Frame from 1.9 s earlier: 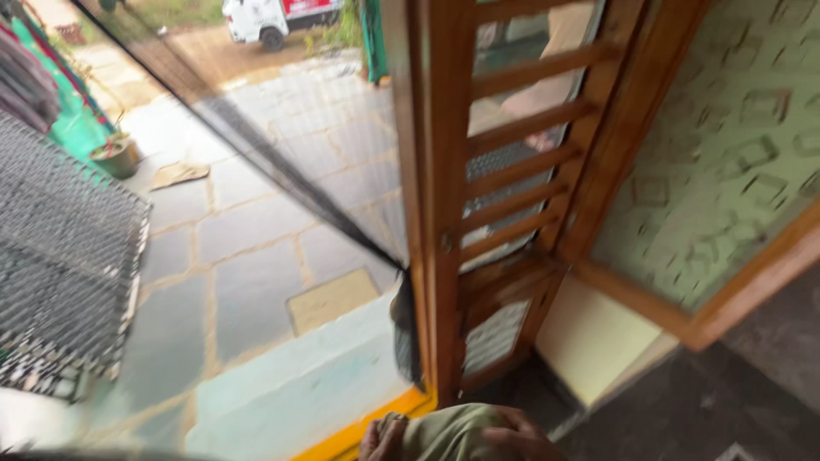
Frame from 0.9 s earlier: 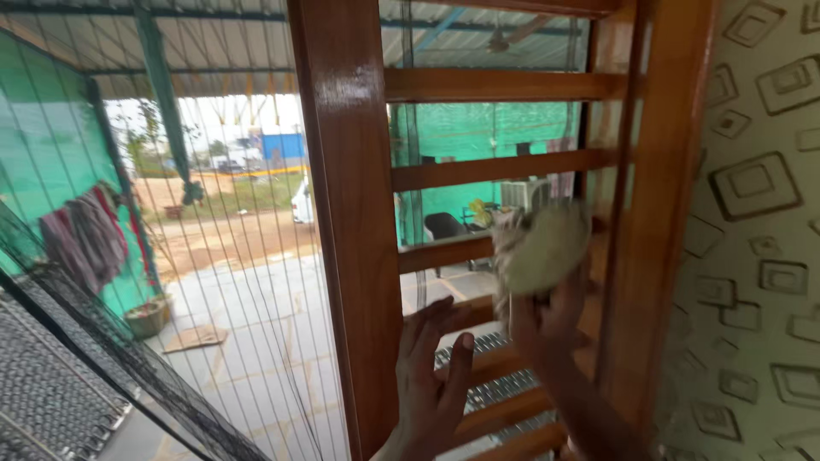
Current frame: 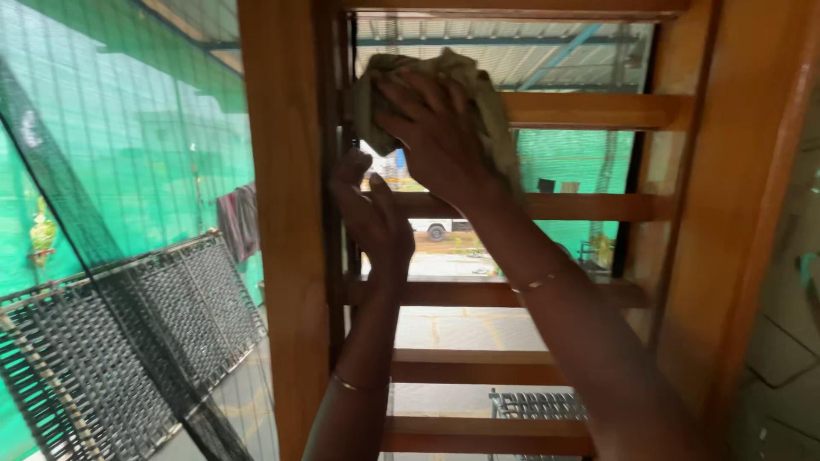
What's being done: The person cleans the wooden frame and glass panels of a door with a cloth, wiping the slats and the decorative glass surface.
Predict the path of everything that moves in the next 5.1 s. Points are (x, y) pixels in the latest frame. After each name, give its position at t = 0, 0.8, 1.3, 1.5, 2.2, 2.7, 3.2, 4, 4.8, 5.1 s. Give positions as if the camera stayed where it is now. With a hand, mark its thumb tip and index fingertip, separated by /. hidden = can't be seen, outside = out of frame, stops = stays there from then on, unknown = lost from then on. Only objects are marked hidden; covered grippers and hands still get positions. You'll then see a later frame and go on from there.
olive green cloth: (442, 102) (459, 144) (407, 137) (413, 148) (419, 151) (417, 160) (421, 165) (506, 155) (457, 146) (437, 156)
left hand: (378, 177)/(360, 155) (365, 184)/(333, 163) (365, 181)/(338, 157) (363, 179)/(338, 153) (350, 133)/(339, 80) (382, 58)/(360, 68) (376, 54)/(338, 51) (444, 163)/(417, 100) (454, 192)/(406, 157) (468, 213)/(434, 174)
right hand: (400, 137)/(376, 109) (409, 146)/(404, 120) (354, 156)/(353, 131) (359, 160)/(358, 134) (360, 165)/(346, 124) (367, 163)/(350, 121) (358, 163)/(343, 125) (507, 182)/(504, 134) (431, 154)/(427, 106) (373, 136)/(370, 123)

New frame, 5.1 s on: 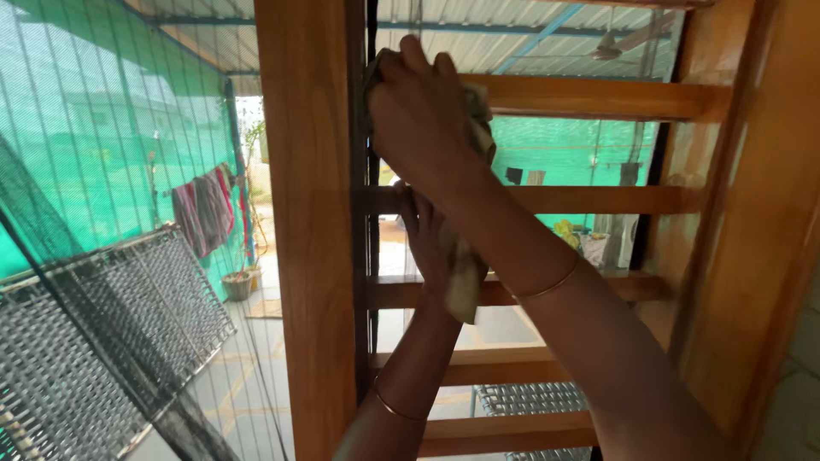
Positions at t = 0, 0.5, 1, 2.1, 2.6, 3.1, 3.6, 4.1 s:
olive green cloth: (464, 147) (434, 180) (631, 197) (421, 245) (424, 266) (631, 216) (463, 228) (646, 286)
left hand: (490, 210)/(456, 167) (463, 216)/(441, 176) (477, 202)/(456, 181) (464, 259)/(428, 216) (458, 318)/(421, 271) (450, 301)/(441, 273) (458, 310)/(440, 271) (459, 306)/(448, 274)
right hand: (390, 123)/(387, 108) (379, 63)/(395, 67) (628, 77)/(651, 92) (422, 186)/(408, 180) (381, 227)/(400, 183) (628, 213)/(645, 207) (462, 248)/(451, 212) (639, 272)/(638, 238)

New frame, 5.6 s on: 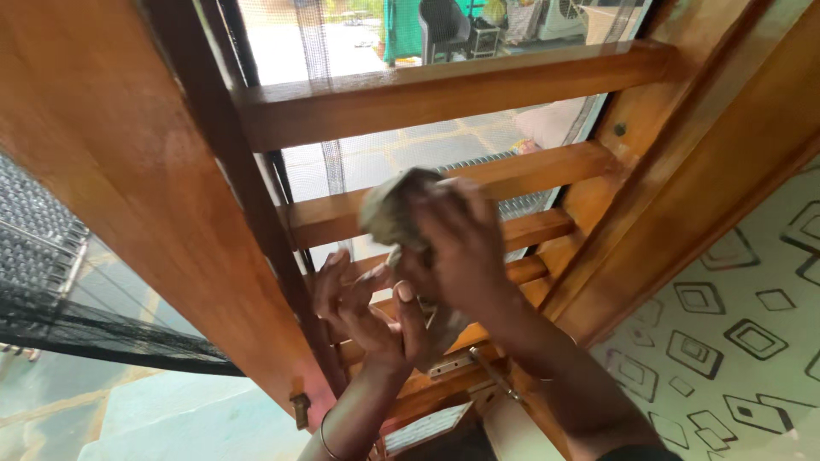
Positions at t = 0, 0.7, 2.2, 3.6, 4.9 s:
olive green cloth: (407, 224) (519, 176) (531, 245) (370, 272) (439, 299)
left hand: (398, 281)/(374, 268) (403, 238)/(367, 253) (407, 266)/(385, 242) (394, 324)/(378, 295) (355, 340)/(355, 315)
right hand: (411, 242)/(416, 191) (479, 191)/(494, 163) (508, 191)/(548, 174) (335, 310)/(328, 271) (504, 264)/(500, 239)

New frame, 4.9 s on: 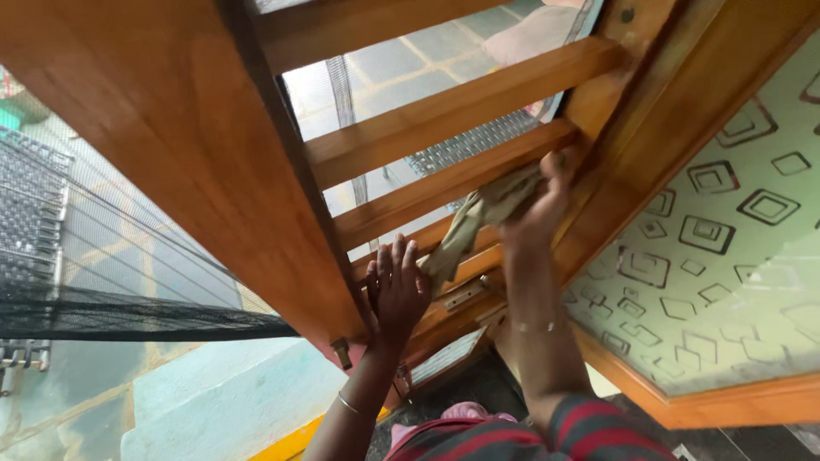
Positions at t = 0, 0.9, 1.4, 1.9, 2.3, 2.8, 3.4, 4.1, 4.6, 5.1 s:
olive green cloth: (487, 211) (400, 292) (430, 258) (510, 242) (530, 220) (434, 302) (460, 273) (473, 302) (503, 280) (411, 293)
left hand: (413, 265)/(409, 241) (417, 295)/(399, 270) (443, 302)/(431, 271) (433, 286)/(428, 267) (429, 284)/(426, 268) (427, 295)/(425, 272) (410, 302)/(409, 275) (413, 304)/(410, 274) (415, 306)/(412, 275) (427, 335)/(405, 303)
right hand: (550, 162)/(538, 143) (403, 270)/(386, 276) (398, 274)/(396, 250) (514, 209)/(503, 195) (531, 202)/(557, 178) (444, 262)/(441, 267) (478, 234)/(466, 233) (486, 260)/(479, 249) (504, 222)/(513, 209) (422, 293)/(416, 283)

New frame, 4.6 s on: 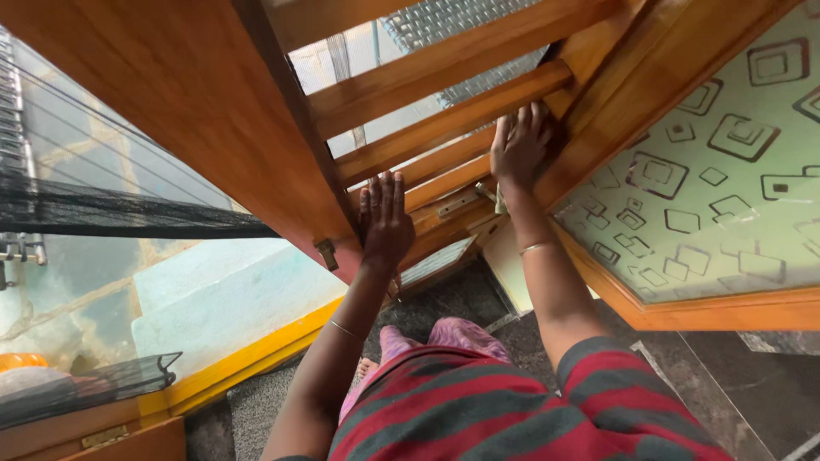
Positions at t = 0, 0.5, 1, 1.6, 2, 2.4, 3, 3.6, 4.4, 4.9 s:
olive green cloth: (500, 190) (392, 196) (466, 176) (430, 214) (506, 170) (453, 207) (446, 210) (459, 216) (475, 218) (467, 210)
left hand: (398, 212)/(395, 176) (410, 243)/(386, 208) (415, 293)/(398, 263) (414, 294)/(407, 276) (412, 296)/(401, 277) (410, 291)/(399, 273) (405, 289)/(394, 271) (411, 289)/(397, 268) (414, 293)/(401, 272) (401, 296)/(391, 276)
right hand: (509, 120)/(523, 105) (404, 197)/(399, 185) (442, 182)/(449, 159) (443, 198)/(442, 177) (490, 167)/(506, 158) (402, 217)/(405, 211) (449, 206)/(451, 178) (440, 204)/(450, 198) (495, 191)/(505, 177) (507, 177)/(487, 166)

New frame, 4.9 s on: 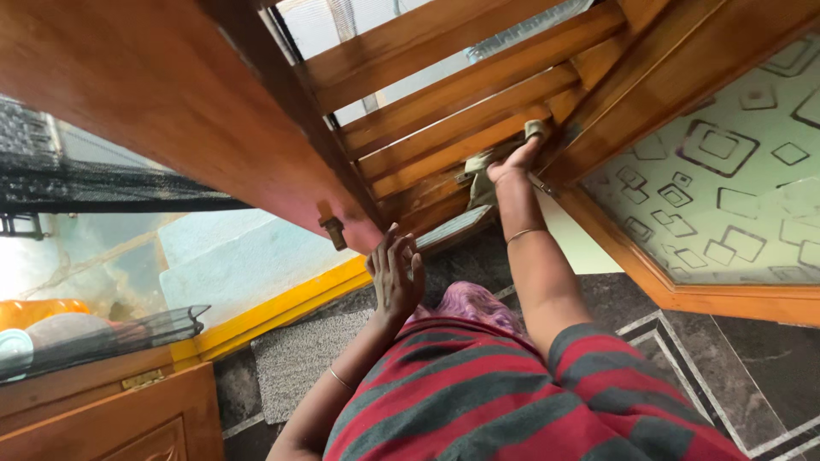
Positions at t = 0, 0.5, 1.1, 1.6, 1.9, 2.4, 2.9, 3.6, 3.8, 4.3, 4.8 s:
olive green cloth: (493, 166) (413, 217) (498, 193) (510, 291) (483, 272) (514, 169) (515, 177) (406, 262) (423, 281) (462, 290) (438, 280)
metal window stay arm: (539, 184) (539, 184) (535, 184) (539, 220) stops
left hand: (417, 256)/(406, 235) (412, 257)/(402, 238) (416, 261)/(410, 242) (422, 263)/(417, 244) (429, 264)/(425, 245) (420, 266)/(415, 244) (419, 267)/(415, 246) (398, 282)/(387, 259) (408, 301)/(395, 270) (432, 282)/(432, 283) (430, 273)/(423, 262)
right hand: (539, 130)/(518, 118) (424, 191)/(408, 202) (506, 184)/(518, 172) (510, 291)/(514, 280) (491, 262)/(485, 250) (505, 171)/(533, 143) (506, 171)/(524, 153) (413, 250)/(409, 243) (432, 266)/(416, 261) (498, 264)/(506, 241) (445, 280)/(447, 273)

